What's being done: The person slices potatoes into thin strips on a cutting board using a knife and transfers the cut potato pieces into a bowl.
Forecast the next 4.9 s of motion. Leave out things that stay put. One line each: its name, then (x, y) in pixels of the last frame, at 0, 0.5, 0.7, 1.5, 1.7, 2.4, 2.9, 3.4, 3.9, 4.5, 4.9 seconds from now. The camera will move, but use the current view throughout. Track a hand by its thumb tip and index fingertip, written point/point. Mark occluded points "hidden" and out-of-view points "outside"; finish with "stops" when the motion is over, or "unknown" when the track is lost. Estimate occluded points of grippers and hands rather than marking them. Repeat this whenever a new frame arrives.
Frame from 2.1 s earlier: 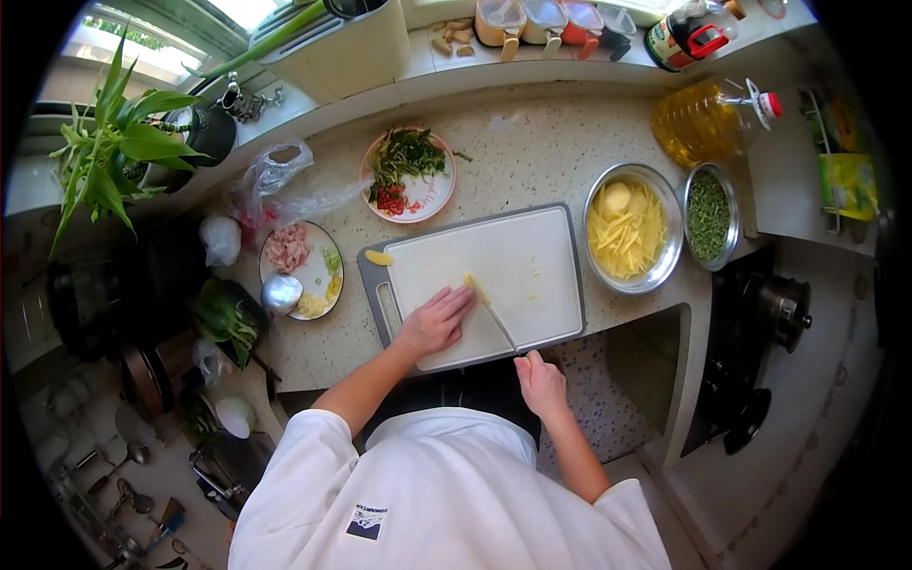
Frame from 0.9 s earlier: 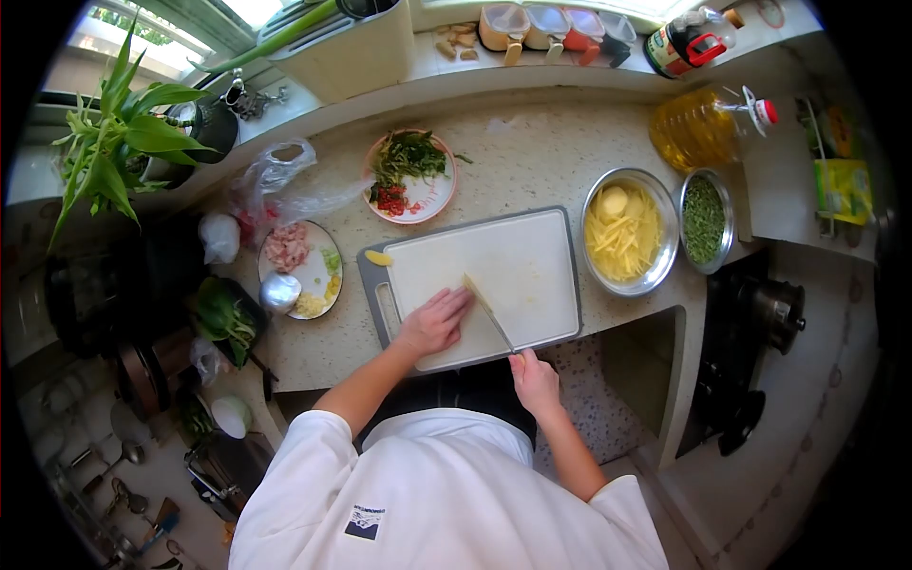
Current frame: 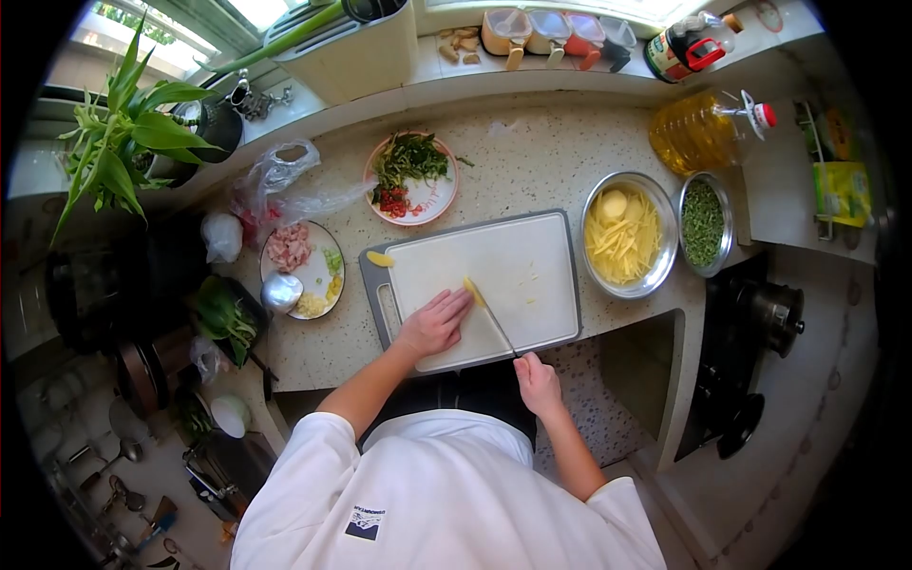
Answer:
cleaver with wooden handle: (496, 321) (493, 321) (489, 315) (494, 317) (493, 317) (494, 316) (491, 316) (491, 309) (511, 312) (579, 318) (637, 310)
bunch of thin potato slices and strips: (473, 291) (472, 289) (471, 290) (470, 288) (470, 287) (470, 288) (469, 288) (470, 288) (508, 290) (578, 287) (635, 277)
left hand: (454, 327)/(471, 299) (456, 327)/(470, 299) (456, 328)/(470, 300) (456, 328)/(471, 298) (456, 326)/(471, 297) (452, 325)/(469, 298) (453, 326)/(469, 298) (453, 325)/(470, 297) (455, 324)/(470, 296) (553, 322)/(555, 285) (623, 290)/(631, 247)
right hand: (516, 359)/(522, 365) (509, 358)/(519, 364) (505, 358)/(518, 364) (514, 358)/(520, 364) (512, 357)/(519, 363) (514, 357)/(522, 364) (512, 355)/(520, 360) (514, 349)/(521, 358) (523, 362)/(540, 363) (581, 370)/(604, 368) (634, 354)/(653, 354)

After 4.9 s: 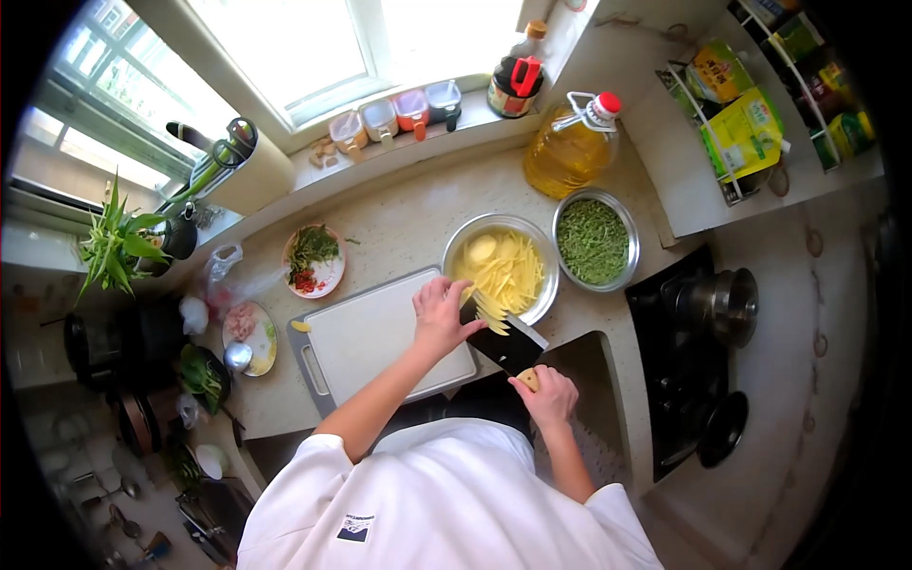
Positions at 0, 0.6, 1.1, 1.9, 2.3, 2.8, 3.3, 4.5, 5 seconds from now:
cleaver with wooden handle: (506, 339) (520, 327) (521, 327) (548, 291) (533, 275) (459, 316) (441, 345) (399, 368) (399, 366)
bunch of thin potato slices and strips: (490, 309) (508, 293) hidden hidden hidden hidden hidden hidden hidden
small yellow potato wedge: (301, 326) (301, 326) (301, 326) (301, 326) (301, 326) (302, 327) hidden (377, 345) (377, 345)
left hand: (480, 323)/(469, 284) (492, 282)/(480, 251) (506, 266)/(493, 239) (509, 312)/(496, 279) (362, 321)/(336, 306) (304, 335)/(293, 320) (330, 337)/(332, 335) (370, 369)/(378, 354) (370, 368)/(378, 354)
right hand: (511, 381)/(535, 378) (539, 369)/(560, 361) (539, 363)/(560, 352) (579, 324)/(564, 350) (565, 311)/(553, 333) (488, 353)/(483, 373) (458, 389)/(450, 405) (420, 398)/(437, 406) (419, 397)/(436, 402)

